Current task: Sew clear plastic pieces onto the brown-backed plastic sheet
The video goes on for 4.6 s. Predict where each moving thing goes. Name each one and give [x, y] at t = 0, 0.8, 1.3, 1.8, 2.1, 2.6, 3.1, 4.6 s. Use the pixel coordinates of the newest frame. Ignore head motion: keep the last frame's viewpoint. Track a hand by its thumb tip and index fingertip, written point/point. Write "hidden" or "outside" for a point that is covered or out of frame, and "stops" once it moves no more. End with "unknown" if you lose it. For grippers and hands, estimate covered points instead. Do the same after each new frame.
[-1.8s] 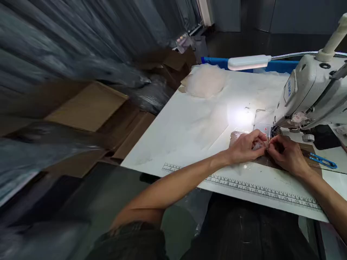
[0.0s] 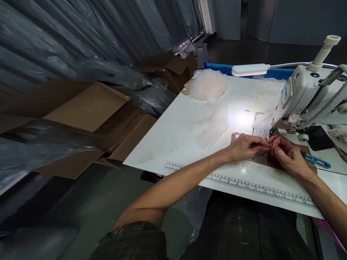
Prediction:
translucent plastic piece: [262, 147] [262, 146] [257, 145] [260, 141] [260, 142] [259, 144] [267, 146] [269, 153]
left hand: [265, 148]/[266, 150] [256, 152]/[264, 142] [251, 141]/[249, 146] [255, 141]/[253, 144] [254, 140]/[251, 144] [254, 137]/[248, 141] [264, 146]/[259, 152] [270, 158]/[255, 152]
right hand: [270, 147]/[274, 150] [273, 153]/[274, 149] [262, 153]/[258, 160] [269, 147]/[270, 144] [265, 147]/[262, 136] [274, 145]/[271, 147] [278, 153]/[276, 157] [270, 162]/[272, 169]

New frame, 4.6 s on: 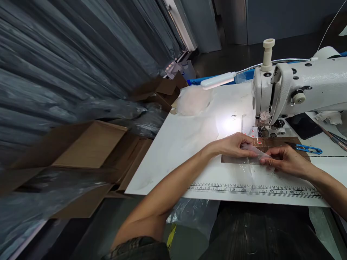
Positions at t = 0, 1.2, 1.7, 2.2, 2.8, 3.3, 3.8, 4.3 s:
translucent plastic piece: [256, 152] [249, 148] [247, 143] [247, 142] [248, 150] [248, 140] [250, 136] [251, 143]
left hand: [258, 156]/[244, 154] [256, 153]/[252, 149] [255, 148]/[250, 150] [260, 156]/[254, 155] unknown
right hand: [257, 161]/[263, 167] [255, 149]/[255, 151] [257, 145]/[259, 151] [270, 185]/[271, 190] [265, 154]/[252, 147] [263, 158]/[250, 154] [272, 169]/[256, 162] [271, 143]/[263, 143]

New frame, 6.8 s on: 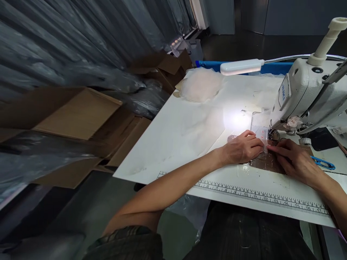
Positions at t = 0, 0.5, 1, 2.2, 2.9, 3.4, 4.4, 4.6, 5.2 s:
translucent plastic piece: [262, 147] [263, 146] [263, 145] [263, 144] [263, 141] [264, 141] [263, 139] [264, 136] [262, 133]
left hand: [261, 148]/[259, 151] [262, 147]/[259, 147] [262, 145]/[263, 140] [264, 145]/[267, 139] [265, 145]/[267, 139] [263, 145]/[263, 143] [260, 154]/[258, 154] [261, 155]/[258, 155] [261, 153]/[263, 149]

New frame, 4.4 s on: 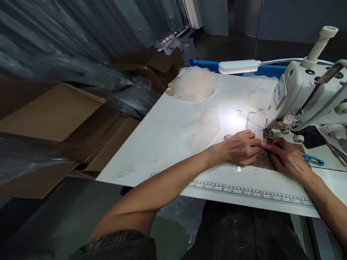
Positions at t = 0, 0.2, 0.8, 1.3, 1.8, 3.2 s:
translucent plastic piece: [259, 138] [259, 135] [257, 132] [258, 128] [257, 124] [252, 119]
left hand: [256, 152]/[254, 152] [256, 153]/[254, 153] [256, 151]/[258, 147] [258, 150]/[260, 143] [259, 149]/[262, 138] [259, 148]/[261, 131]
right hand: [270, 151]/[261, 145] [269, 151]/[261, 145] [269, 149]/[262, 142] [268, 148]/[263, 141] [276, 142]/[269, 143] [286, 142]/[284, 142]

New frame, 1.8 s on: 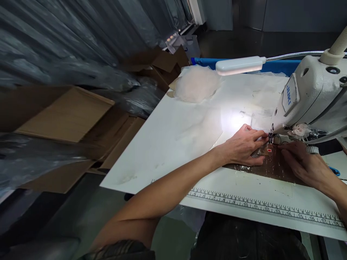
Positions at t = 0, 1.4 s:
translucent plastic piece: [262, 128] [257, 122]
left hand: [264, 156]/[268, 143] [265, 155]/[266, 135]
right hand: [284, 149]/[276, 149] [295, 149]/[293, 148]

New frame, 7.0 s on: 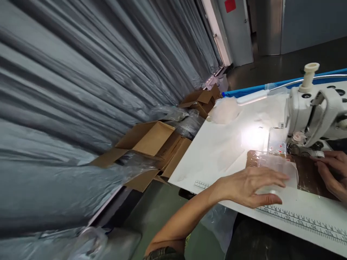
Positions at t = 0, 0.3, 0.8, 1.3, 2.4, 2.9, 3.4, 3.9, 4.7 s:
translucent plastic piece: [280, 174] [291, 173] [300, 175] [297, 179] [293, 173] [281, 174] [270, 175] [270, 175] hidden
translucent plastic piece: hidden hidden hidden hidden hidden hidden hidden [217, 145] [195, 150]
left hand: [276, 193]/[280, 189] [274, 161]/[278, 157] [296, 183]/[294, 184] [291, 176]/[287, 179] [294, 186]/[291, 164] [282, 177]/[275, 158] [228, 151]/[228, 150] [211, 142]/[212, 145] [186, 136]/[199, 137]
right hand: [319, 165]/[312, 162] [320, 162]/[312, 161] [321, 161]/[312, 159] [318, 161]/[309, 158] [295, 164]/[293, 164] [290, 164]/[287, 162] [283, 176]/[276, 161] [247, 191]/[241, 178] [225, 153]/[224, 143]

